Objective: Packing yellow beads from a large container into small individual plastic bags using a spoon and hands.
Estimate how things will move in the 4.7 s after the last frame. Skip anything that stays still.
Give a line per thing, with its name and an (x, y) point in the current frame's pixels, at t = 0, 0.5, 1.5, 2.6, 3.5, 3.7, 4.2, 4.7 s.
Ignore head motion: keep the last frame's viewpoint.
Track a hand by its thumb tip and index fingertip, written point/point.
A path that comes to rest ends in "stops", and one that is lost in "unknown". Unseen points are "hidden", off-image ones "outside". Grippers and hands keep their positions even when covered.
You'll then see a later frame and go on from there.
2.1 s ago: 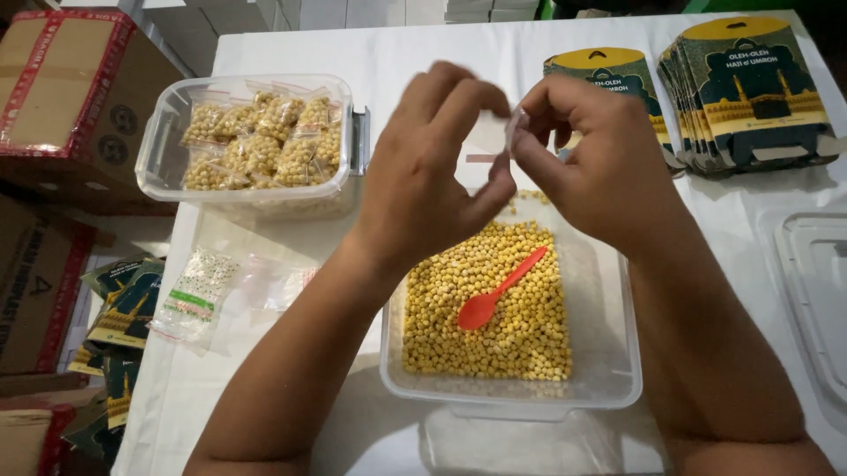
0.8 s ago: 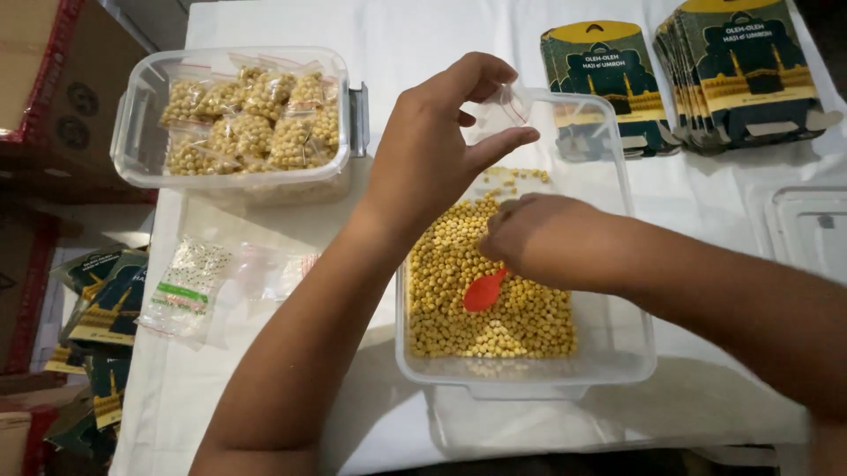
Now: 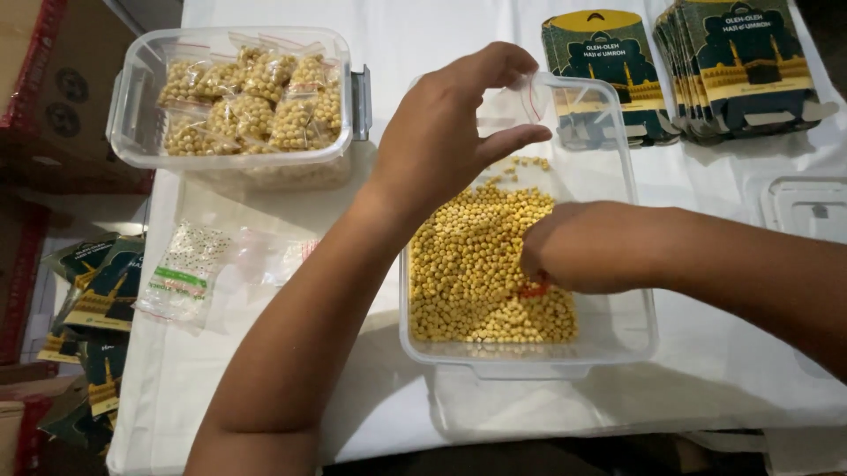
red plastic spoon: (535, 284) (547, 230) (639, 93) (485, 256) (644, 86) (641, 88) (641, 97) (568, 193)
small clear zip bag: (516, 104) (513, 115) (528, 127) (509, 99) (526, 119) (525, 120) (525, 122) (518, 98)
left hand: (551, 138)/(527, 71) (542, 144)/(530, 86) (562, 169)/(541, 107) (548, 125)/(514, 72) (561, 158)/(541, 90) (562, 158)/(541, 95) (557, 157)/(545, 101) (557, 117)/(523, 71)
right hand: (564, 283)/(548, 286) (559, 224)/(555, 231) (663, 77)/(684, 95) (507, 244)/(511, 259) (669, 82)/(665, 80) (660, 85)/(663, 87) (661, 91)/(660, 84) (607, 181)/(574, 195)

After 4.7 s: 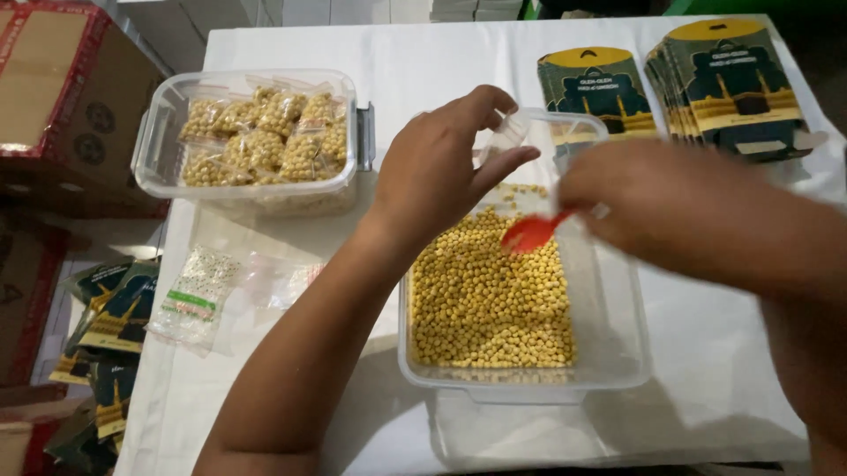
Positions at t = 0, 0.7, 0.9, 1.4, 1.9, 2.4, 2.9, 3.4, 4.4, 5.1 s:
red plastic spoon: (551, 223) (484, 288) (526, 244) (634, 124) (625, 133) (622, 137) (546, 239) (479, 318) (629, 126) (625, 129)
small clear zip bag: (503, 136) (499, 131) (503, 118) (515, 152) (518, 157) (517, 159) (515, 139) (508, 131) (516, 149) (520, 154)
left hand: (539, 153)/(507, 112) (536, 148)/(505, 105) (531, 135)/(502, 95) (547, 182)/(536, 126) (550, 194)/(538, 132) (550, 194)/(535, 135) (540, 164)/(517, 119) (539, 154)/(515, 105) (549, 179)/(536, 125) (549, 189)/(541, 130)
right hand: (589, 211)/(560, 225) (502, 283)/(503, 296) (546, 241)/(552, 252) (654, 120)/(659, 114) (645, 124)/(650, 122) (644, 127)/(650, 127) (573, 232)/(560, 234) (499, 303)/(497, 319) (651, 118)/(654, 119) (648, 121)/(654, 124)

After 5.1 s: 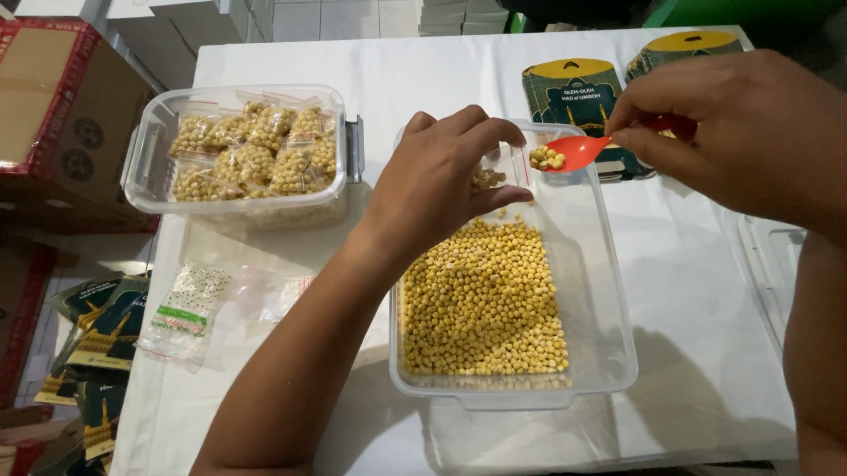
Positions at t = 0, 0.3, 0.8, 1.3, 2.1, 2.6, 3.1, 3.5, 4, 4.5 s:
red plastic spoon: (600, 143) (597, 148) (622, 112) (458, 278) (525, 249) (598, 140) (615, 128) (514, 273) (501, 288) (585, 183)
small clear zip bag: (500, 168) (500, 170) (505, 160) (494, 145) (484, 147) (500, 165) (495, 161) (489, 145) (482, 135) (487, 153)
left hand: (529, 201)/(519, 145) (528, 202)/(517, 148) (526, 178)/(509, 133) (521, 179)/(501, 108) (521, 166)/(499, 129) (528, 194)/(519, 139) (526, 187)/(511, 138) (519, 164)/(499, 119) (510, 148)/(496, 105) (525, 178)/(512, 124)
right hand: (620, 135)/(627, 137) (615, 142)/(625, 141) (647, 110)/(656, 112) (507, 271)/(473, 272) (549, 247)/(551, 253) (624, 138)/(626, 132) (641, 117)/(646, 131) (536, 270)/(523, 265) (519, 277)/(509, 287) (616, 179)/(602, 172)

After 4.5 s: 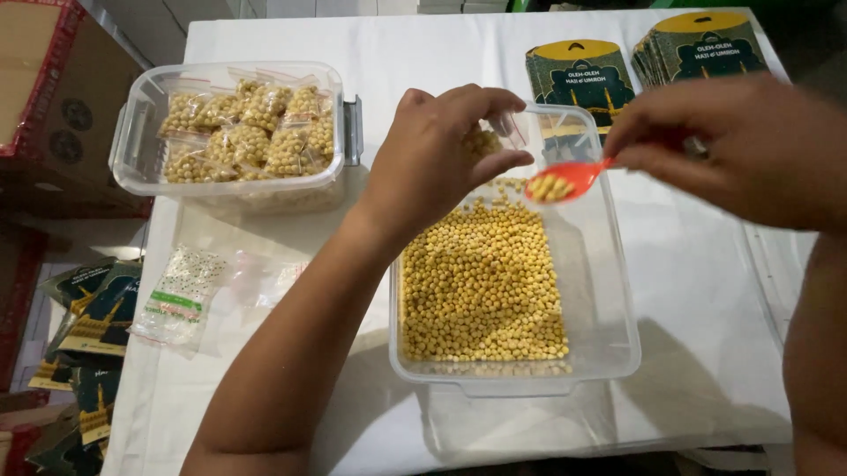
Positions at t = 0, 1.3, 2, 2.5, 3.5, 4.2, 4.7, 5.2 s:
red plastic spoon: (594, 168) (483, 239) stops
small clear zip bag: (492, 136) (486, 140) (509, 132) (505, 138) (491, 130) (217, 150) (195, 157) (195, 157)
left hand: (532, 163)/(519, 106) (527, 176)/(500, 108) (503, 108)/(495, 114) (504, 116)/(499, 116) (508, 138)/(488, 99) (252, 163)/(241, 169) (267, 319)/(261, 290) (251, 325)/(241, 311)
right hand: (625, 164)/(610, 158) (536, 141)/(532, 137) (544, 104)/(547, 108) (532, 113)/(530, 114) (527, 110)/(530, 115) (482, 171)/(480, 147) (481, 173)/(479, 143) (478, 183)/(474, 153)

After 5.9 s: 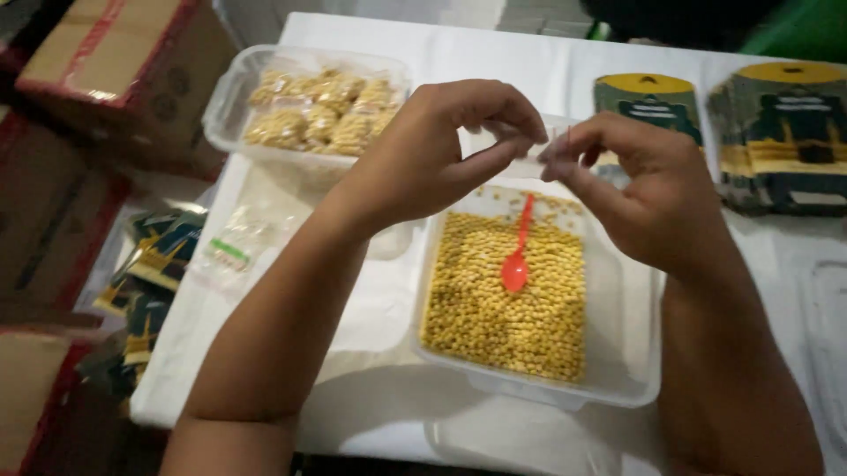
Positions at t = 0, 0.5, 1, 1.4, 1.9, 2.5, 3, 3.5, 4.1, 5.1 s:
red plastic spoon: (519, 250) (519, 250) (519, 250) (519, 250) (519, 250) (519, 250) (519, 250) (522, 262) (504, 324) (664, 157)
small clear zip bag: (540, 148) (576, 127) (564, 147) (564, 154) (581, 137) (586, 148) (567, 133) (549, 118) (550, 126) (553, 167)
left hand: (524, 142)/(537, 142) (590, 147)/(554, 156) (565, 137)/(548, 153) (558, 161)/(540, 160) (574, 167)/(604, 105) (583, 174)/(601, 116) (576, 159)/(575, 110) (562, 143)/(551, 107) (563, 149)/(546, 113) (572, 193)/(576, 152)
right hand: (550, 167)/(553, 162) (572, 141)/(564, 143) (562, 154)/(568, 158) (575, 158)/(588, 170) (578, 149)/(583, 131) (579, 147)/(608, 140) (598, 152)/(608, 151) (513, 196)/(522, 191) (518, 319)/(527, 326) (687, 162)/(693, 154)

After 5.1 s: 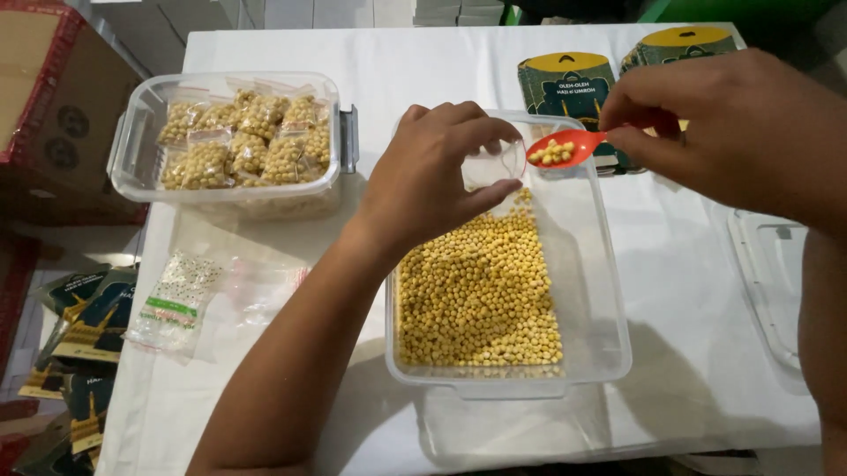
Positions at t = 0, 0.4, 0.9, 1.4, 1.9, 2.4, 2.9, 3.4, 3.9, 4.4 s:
red plastic spoon: (594, 138) (593, 135) (530, 313) (516, 273) (589, 168) (593, 128) (557, 205) (489, 317) (482, 307) (600, 145)
small clear zip bag: (494, 164) (495, 168) (497, 125) (492, 117) (495, 148) (496, 160) (491, 141) (499, 129) (497, 125) (495, 153)
left hand: (516, 186)/(513, 146) (519, 192)/(513, 146) (512, 145)/(497, 111) (508, 137)/(492, 100) (522, 171)/(511, 130) (525, 180)/(509, 142) (515, 156)/(499, 118) (515, 149)/(494, 111) (514, 143)/(497, 109) (526, 171)/(512, 127)
right hand: (615, 140)/(620, 131) (630, 135)/(648, 149) (548, 307)/(540, 304) (528, 269)/(526, 278) (615, 164)/(604, 154) (612, 121)/(620, 117) (583, 192)/(580, 200) (518, 300)/(520, 313) (497, 299)/(503, 310) (619, 143)/(613, 137)

